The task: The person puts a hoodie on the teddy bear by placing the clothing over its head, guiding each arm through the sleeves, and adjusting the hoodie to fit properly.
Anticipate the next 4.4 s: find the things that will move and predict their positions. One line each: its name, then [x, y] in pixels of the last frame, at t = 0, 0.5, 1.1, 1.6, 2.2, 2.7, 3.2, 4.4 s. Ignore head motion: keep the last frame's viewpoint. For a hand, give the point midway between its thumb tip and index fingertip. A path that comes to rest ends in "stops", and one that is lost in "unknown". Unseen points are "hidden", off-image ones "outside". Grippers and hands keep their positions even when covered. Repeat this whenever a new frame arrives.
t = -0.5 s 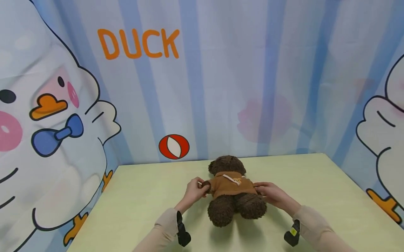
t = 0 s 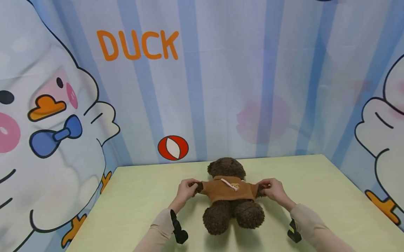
left hand: [200, 179] [204, 180] [203, 180] [223, 192] [217, 195] [219, 192] [216, 186] [211, 182]
right hand: [255, 183] [248, 180] [251, 179] [238, 189] [237, 188] [238, 189] [241, 186] [249, 180]

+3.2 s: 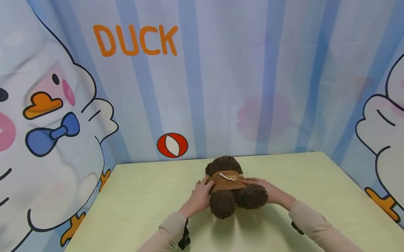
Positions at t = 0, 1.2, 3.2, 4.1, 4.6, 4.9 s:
left hand: [216, 184] [211, 180] [209, 175] [212, 180] stops
right hand: [241, 185] [248, 178] unknown

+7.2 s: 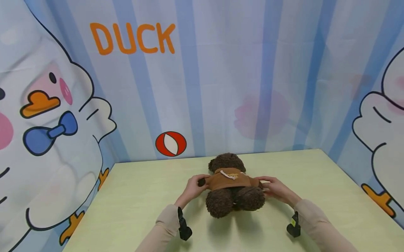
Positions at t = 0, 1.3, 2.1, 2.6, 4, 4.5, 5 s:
left hand: [209, 176] [208, 176] [214, 173] [222, 170] [206, 170] [205, 170] [210, 174]
right hand: [252, 177] [250, 180] [241, 171] [240, 171] [255, 171] [243, 170] [242, 169]

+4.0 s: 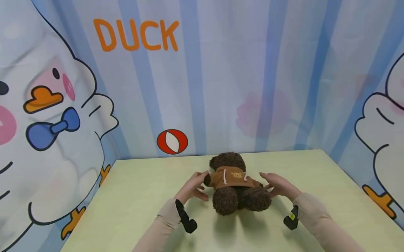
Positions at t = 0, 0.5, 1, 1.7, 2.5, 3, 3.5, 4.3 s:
dark brown teddy bear: [235, 186] [230, 184] [229, 184] [231, 185] [228, 181] [227, 180] [226, 177] [231, 176]
small brown hoodie: [232, 178] [230, 175] [229, 178] [231, 180] [227, 172] [227, 173] [225, 167] [229, 168]
left hand: [207, 169] [206, 168] [211, 173] [212, 177] [218, 182] [218, 181] [215, 174] [215, 173]
right hand: [256, 170] [244, 169] [243, 169] [245, 170] [239, 180] [241, 177] [242, 166] [241, 165]

